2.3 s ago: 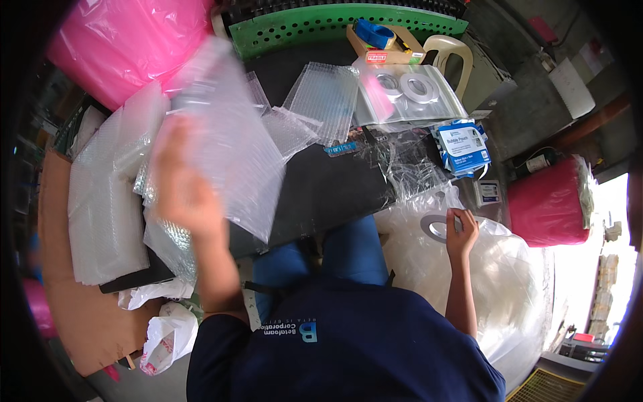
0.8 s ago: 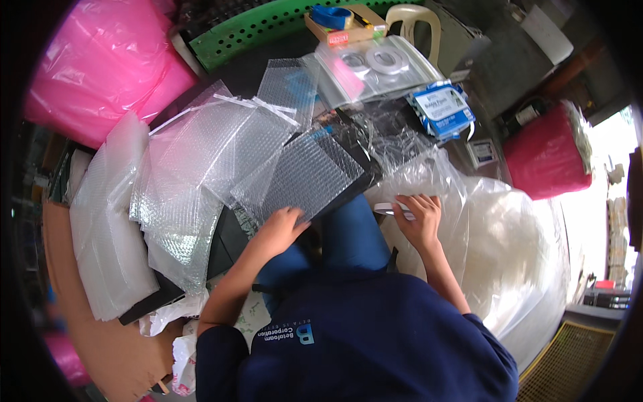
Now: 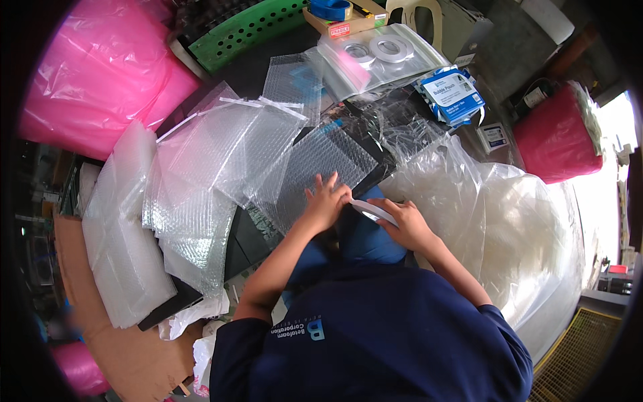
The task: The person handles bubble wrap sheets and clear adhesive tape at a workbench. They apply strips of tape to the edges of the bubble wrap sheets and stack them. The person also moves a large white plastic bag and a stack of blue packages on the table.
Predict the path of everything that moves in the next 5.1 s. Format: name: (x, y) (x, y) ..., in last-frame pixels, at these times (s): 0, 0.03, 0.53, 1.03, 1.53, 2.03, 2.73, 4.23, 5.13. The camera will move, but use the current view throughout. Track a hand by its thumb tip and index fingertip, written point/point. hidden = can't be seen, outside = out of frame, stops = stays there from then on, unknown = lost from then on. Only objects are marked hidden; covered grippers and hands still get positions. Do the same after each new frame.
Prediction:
white double-sided tape roll: (376, 212) (376, 214) (402, 223) (414, 222) (447, 195) (465, 205) (410, 228) hidden (394, 148)
clear bubble wrap pouch: (313, 178) (312, 180) (324, 196) (333, 196) (333, 196) (333, 196) (333, 196) (333, 196) (310, 203)
left hand: (348, 197)/(345, 194) (349, 201)/(347, 198) (360, 189)/(358, 190) (347, 154)/(346, 153) (345, 235)/(342, 242) (359, 237)/(345, 235) (346, 149)/(342, 148) (347, 143)/(339, 137) (350, 157)/(336, 153)
right hand: (377, 228)/(372, 206) (380, 226)/(373, 205) (402, 230)/(395, 210) (409, 224)/(401, 201) (441, 201)/(450, 185) (457, 190)/(468, 175) (407, 229)/(395, 203) (401, 218)/(390, 199) (364, 156)/(363, 153)

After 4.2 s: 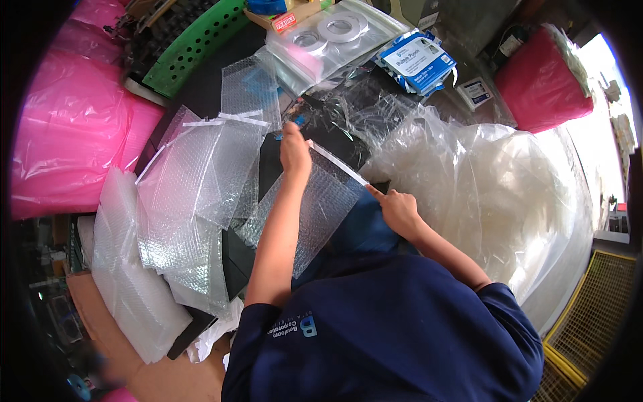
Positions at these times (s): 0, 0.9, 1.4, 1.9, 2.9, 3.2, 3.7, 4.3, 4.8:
clear bubble wrap pouch: (301, 208) (287, 210) (288, 204) (293, 201) (296, 199) (296, 198) (291, 205) (180, 174) (189, 167)
left hand: (314, 137)/(305, 133) (321, 150)/(306, 150) (327, 152)/(307, 144) (320, 153)/(300, 140) (319, 150)/(303, 139) (323, 152)/(303, 141) (331, 193)/(310, 162) (217, 128)/(201, 114) (281, 99)/(279, 99)
right hand: (387, 203)/(371, 185) (335, 147)/(333, 143) (336, 147)/(334, 146) (336, 144)/(334, 144) (340, 147)/(336, 145) (337, 146)/(336, 145) (343, 144)/(332, 139) (357, 127)/(342, 114) (358, 128)/(344, 116)

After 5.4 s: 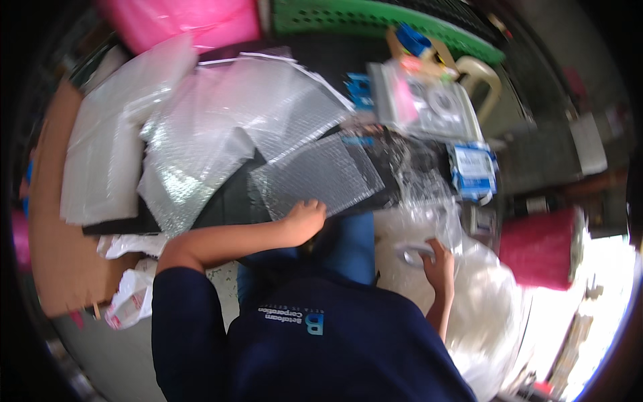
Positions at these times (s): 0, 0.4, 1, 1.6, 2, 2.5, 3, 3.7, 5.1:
white double-sided tape roll: (418, 256) (402, 237) (393, 250) (392, 236) (392, 238) (390, 234) (416, 194) stops
left hand: (319, 225)/(316, 213) (382, 219)/(381, 223) (354, 158)/(354, 159) (356, 143)/(355, 143) (357, 144)/(355, 144) (372, 159)/(366, 152) (377, 177)/(373, 173) (375, 177)/(372, 170) (372, 172)/(374, 165)
right hand: (424, 254)/(427, 244) (410, 244)/(413, 233) (388, 248)/(385, 231) (387, 230)/(385, 214) (388, 229)/(386, 214) (388, 229)/(386, 215) (410, 175)/(410, 171) (384, 181)/(384, 181) (385, 180)/(385, 180)

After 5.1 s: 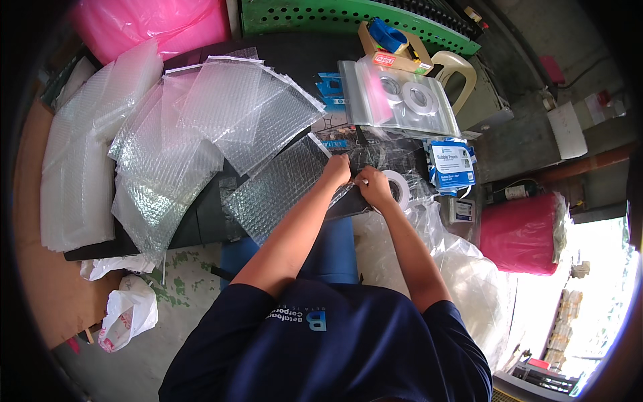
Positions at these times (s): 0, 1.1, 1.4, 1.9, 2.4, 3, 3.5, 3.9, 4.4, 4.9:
white double-sided tape roll: (390, 191) (390, 194) (389, 193) (391, 195) (386, 197) (470, 209) (417, 213) (411, 216) (405, 223) (410, 225)
clear bubble wrap pouch: (286, 189) (286, 190) (287, 190) (289, 189) (285, 188) (237, 136) (189, 163) stops
short red and white tape strip: hidden hidden hidden hidden hidden (409, 205) (386, 231) (365, 232) (367, 243) (372, 251)
left hand: (344, 173)/(345, 165) (350, 180)/(345, 167) (355, 181)/(346, 171) (364, 176)/(356, 171) (347, 177)/(347, 170) (242, 185)/(273, 131) (378, 229)/(369, 207) (366, 248)/(366, 218) (346, 256)/(345, 250) (351, 270)/(347, 269)
right hand: (358, 182)/(358, 181) (364, 169)/(364, 170) (368, 162)/(360, 159) (389, 162)/(373, 158) (387, 188)/(384, 168) (453, 210)/(456, 201) (432, 211)/(443, 218) (425, 213)/(433, 212) (420, 219)/(428, 217) (423, 216)/(439, 222)

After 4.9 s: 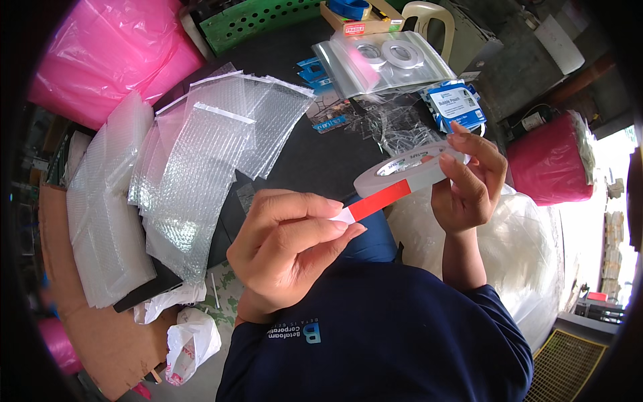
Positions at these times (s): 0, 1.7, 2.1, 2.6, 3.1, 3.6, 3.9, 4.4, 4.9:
white double-sided tape roll: (410, 169) (391, 218) (401, 214) (392, 211) (388, 234) (381, 220) (385, 226) (393, 233) (413, 188)
short red and white tape strip: (374, 203) (343, 180) (327, 176) (330, 231) hidden hidden hidden (347, 211) (319, 200)
left hand: (358, 228)/(343, 223) (308, 154)/(311, 136) (278, 166)/(293, 164) (357, 206)/(355, 191) (347, 219)/(347, 209) (349, 217)/(347, 205) (348, 211)/(344, 207) (358, 218)/(355, 206) (330, 179)/(334, 184)
right hand: (424, 157)/(436, 155) (395, 194)/(370, 166) (406, 192)/(380, 166) (398, 194)/(372, 171) (371, 217)/(365, 207) (372, 206)/(371, 205) (370, 218)/(368, 206) (371, 209)/(372, 203) (369, 213)/(372, 212)

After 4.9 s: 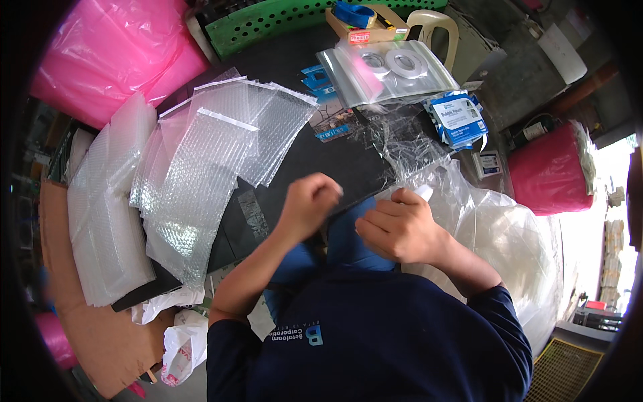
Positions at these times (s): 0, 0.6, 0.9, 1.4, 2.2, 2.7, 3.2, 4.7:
white double-sided tape roll: (414, 203) (373, 147) (370, 161) stops
short red and white tape strip: (321, 212) (295, 200) (315, 208) (350, 187) (328, 188) (343, 201) (340, 193) (371, 186)
left hand: (332, 190)/(335, 195) (267, 174)/(287, 156) (304, 174)/(325, 162) (344, 162)/(355, 158) (315, 178)/(328, 155) (318, 194)/(347, 197) (324, 187)/(331, 185) (363, 190)/(361, 189)
right hand: (369, 226)/(373, 226) (354, 123)/(356, 113) (344, 148)/(341, 137) (333, 149)/(345, 128) (337, 203)/(340, 194) (361, 207)/(362, 206) (358, 208)/(352, 196) (375, 165)/(384, 173)

